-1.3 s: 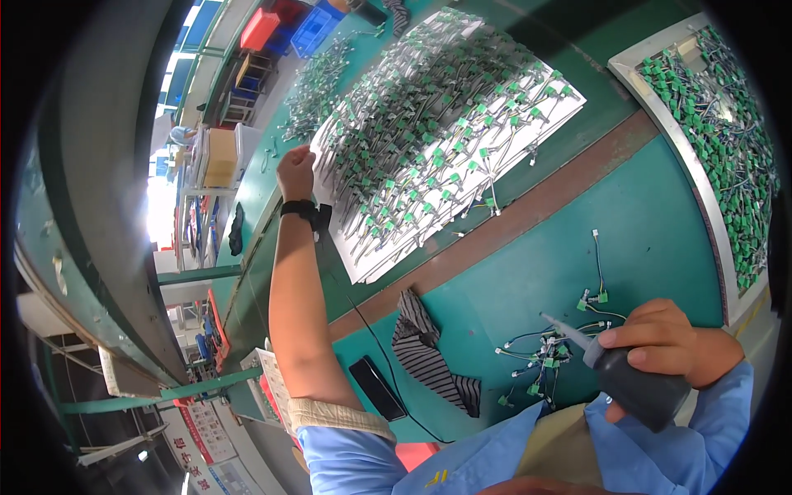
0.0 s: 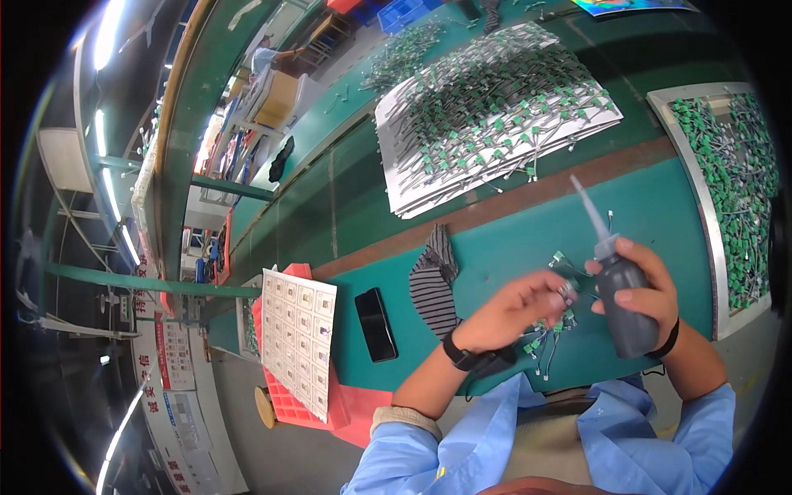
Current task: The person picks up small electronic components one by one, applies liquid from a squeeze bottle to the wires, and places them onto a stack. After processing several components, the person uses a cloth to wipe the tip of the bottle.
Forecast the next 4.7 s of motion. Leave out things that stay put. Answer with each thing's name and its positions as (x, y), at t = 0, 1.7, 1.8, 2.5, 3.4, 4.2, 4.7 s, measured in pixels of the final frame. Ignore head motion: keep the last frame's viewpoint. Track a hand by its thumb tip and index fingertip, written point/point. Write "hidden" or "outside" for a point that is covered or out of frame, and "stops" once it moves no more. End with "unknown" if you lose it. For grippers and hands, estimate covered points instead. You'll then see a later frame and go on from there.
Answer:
dark squeeze bottle with nozzle: (625, 301) (618, 288) (630, 302) (616, 357) (616, 359) (620, 360) (598, 296)
green component with wires: (568, 292) (559, 290) (555, 292) (538, 283) (536, 282) (529, 277) (567, 298)
left hand: (555, 298)/(564, 290) (554, 318)/(558, 325) (545, 312)/(550, 320) (535, 302)/(537, 307) (534, 303)/(534, 306) (529, 299)/(537, 302) (556, 313)/(566, 320)
right hand: (600, 313)/(618, 296) (585, 319)/(611, 274) (591, 325)/(621, 275) (588, 399)/(620, 326) (589, 400)/(617, 330) (594, 385)/(623, 330) (581, 318)/(593, 282)

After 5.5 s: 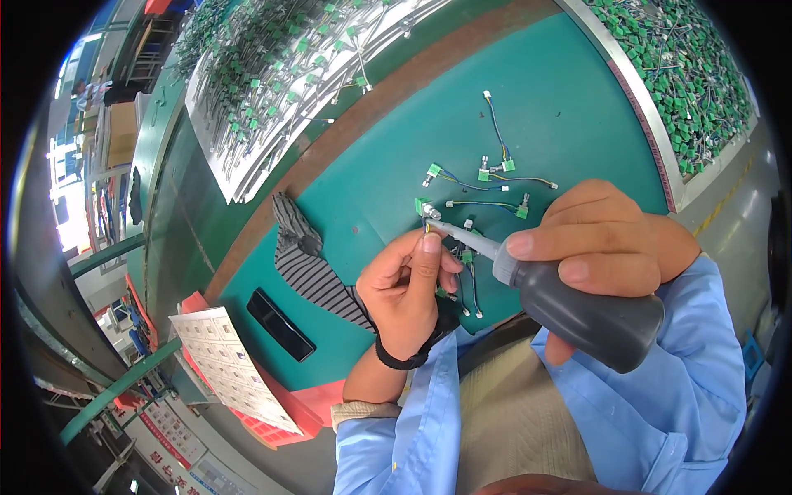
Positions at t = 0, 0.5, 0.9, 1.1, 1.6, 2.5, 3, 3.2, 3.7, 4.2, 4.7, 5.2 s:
dark squeeze bottle with nozzle: (574, 309) (575, 311) (574, 311) (569, 305) (587, 281) (593, 229) (620, 207) (619, 209) (598, 187) (499, 215) (599, 262) (581, 290)
green component with wires: (424, 212) (424, 212) (424, 212) (419, 209) (216, 194) (200, 74) hidden hidden hidden hidden hidden hidden
green component with wires: hidden hidden hidden hidden hidden hidden hidden (488, 242) (367, 201) (461, 237) (423, 208) (421, 205)
right hand: (545, 357)/(573, 268) (547, 361)/(575, 273) (546, 361)/(575, 275) (539, 356)/(568, 265) (556, 338)/(579, 242) (562, 309)/(576, 174) (571, 260)/(643, 174) (565, 263)/(639, 177) (533, 232)/(605, 157) (488, 246)/(477, 216) (566, 314)/(611, 223) (542, 341)/(561, 252)

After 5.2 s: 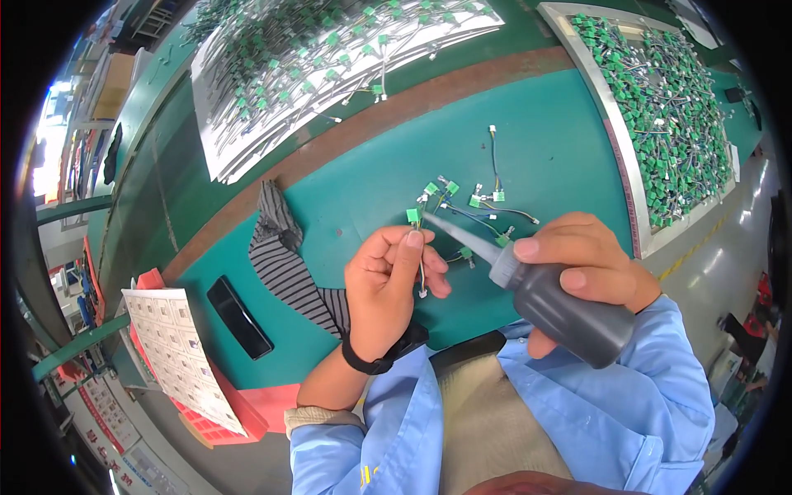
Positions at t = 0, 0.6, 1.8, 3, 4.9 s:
dark squeeze bottle with nozzle: (563, 308) (548, 322) (547, 325) (583, 298) (551, 324)
green component with wires: (413, 219) (416, 228) (416, 229) (428, 227) (418, 232)
left hand: (413, 239)/(430, 240) (411, 249)/(412, 255) (416, 254)/(412, 255) (425, 255)/(439, 254) (422, 262)/(423, 256)
right hand: (520, 354)/(555, 272) (518, 365)/(546, 287) (515, 366)/(546, 294) (535, 333)/(577, 278) (514, 362)/(549, 286)

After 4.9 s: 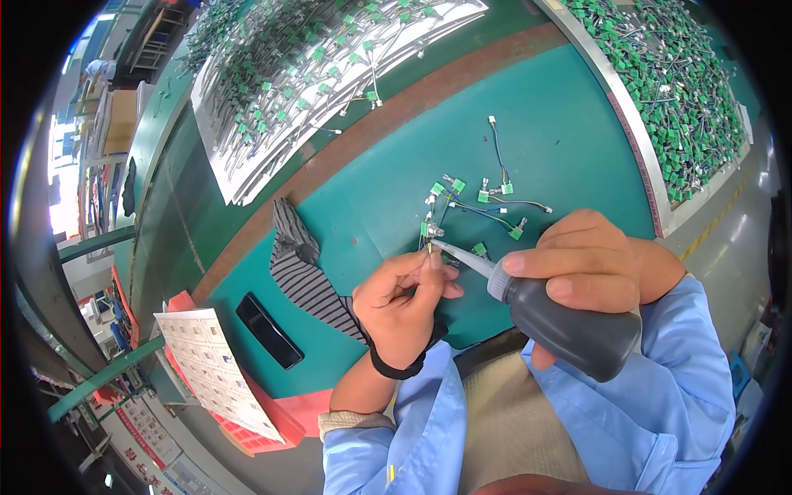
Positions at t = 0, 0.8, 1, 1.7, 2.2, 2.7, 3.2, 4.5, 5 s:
dark squeeze bottle with nozzle: (563, 322) (579, 292) (579, 275) (578, 258) (605, 246) (668, 168) (657, 154) (462, 221) (482, 241)
green component with wires: (428, 233) (177, 143) (180, 86) (216, 61) hidden hidden hidden hidden hidden
green component with wires: hidden hidden hidden hidden hidden hidden hidden (431, 249) (451, 265)
left hand: (435, 262)/(436, 256) (181, 161)/(187, 151) (174, 99)/(178, 93) (207, 67)/(208, 63) (376, 229)/(385, 190) (465, 267)/(469, 236) (470, 209)/(475, 170) (420, 255)/(415, 193) (448, 272)/(448, 259)
right hand: (528, 361)/(555, 284) (542, 339)/(572, 248) (542, 332)/(572, 230) (539, 318)/(565, 204) (558, 302)/(626, 225) (610, 207)/(684, 117) (618, 167)/(668, 100) (449, 257)/(443, 225) (487, 243)/(479, 238)

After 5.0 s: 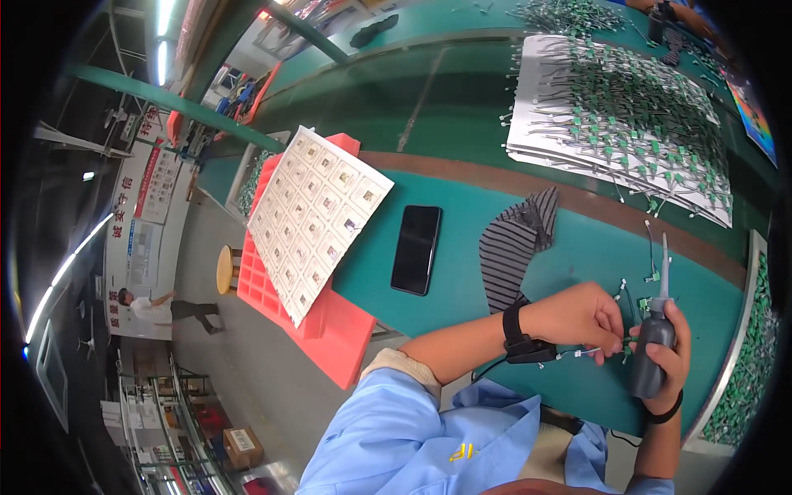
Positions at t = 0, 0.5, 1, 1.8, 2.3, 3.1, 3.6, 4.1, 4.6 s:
dark squeeze bottle with nozzle: (653, 350) (680, 361) (662, 399) (665, 396) (664, 394) (681, 360) (665, 398) stops
green component with wires: (624, 346) (624, 290) (621, 287) (619, 282) (619, 281) (627, 318) (629, 290) stops
left hand: (618, 349)/(620, 342) (612, 311)/(613, 311) (612, 307)/(613, 302) (610, 305)/(612, 297) (609, 302)/(610, 296) (614, 332)/(615, 336) (620, 306)/(621, 312) stops
right hand: (650, 354)/(658, 347) (661, 354)/(701, 323) (618, 421)/(681, 374) (622, 414)/(683, 369) (621, 411)/(685, 367) (652, 361)/(697, 343) (621, 416)/(686, 371) (619, 412)/(685, 371) (622, 405)/(683, 372)

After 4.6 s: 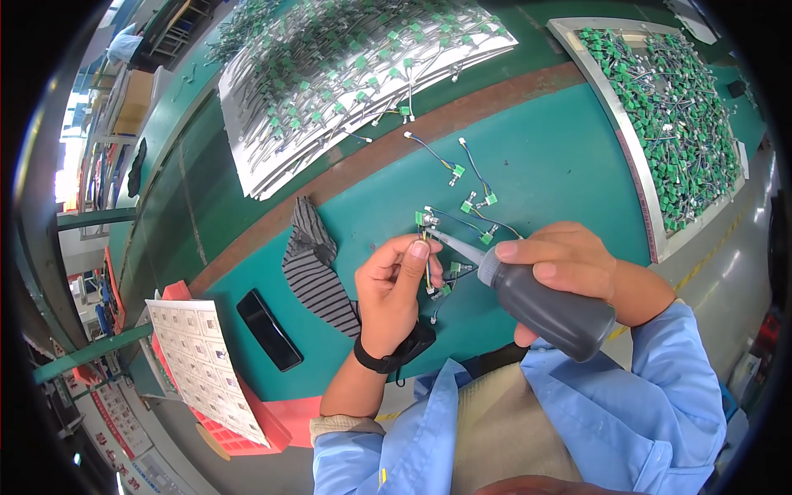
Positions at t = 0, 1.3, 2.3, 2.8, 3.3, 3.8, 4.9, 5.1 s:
dark squeeze bottle with nozzle: (546, 307) (539, 297) (543, 291) (544, 286) (546, 287) (494, 315) (507, 302) (506, 272)
green component with wires: (423, 222) (254, 153) hidden hidden hidden hidden hidden hidden
green component with wires: hidden hidden (420, 253) (396, 246) (420, 260) (404, 271) (465, 300) (472, 287)
left hand: (421, 247)/(436, 247) (248, 162)/(249, 159) (421, 268)/(421, 251) (403, 254)/(403, 232) (410, 265)/(409, 250) (414, 280)/(388, 225) (459, 293)/(465, 240) (464, 297)/(475, 286)
right hand: (509, 339)/(541, 269) (497, 324)/(537, 257) (500, 319)/(556, 265) (498, 312)/(555, 259) (497, 311)/(561, 263) (491, 322)/(487, 331) (505, 312)/(489, 309) (495, 285)/(481, 266)

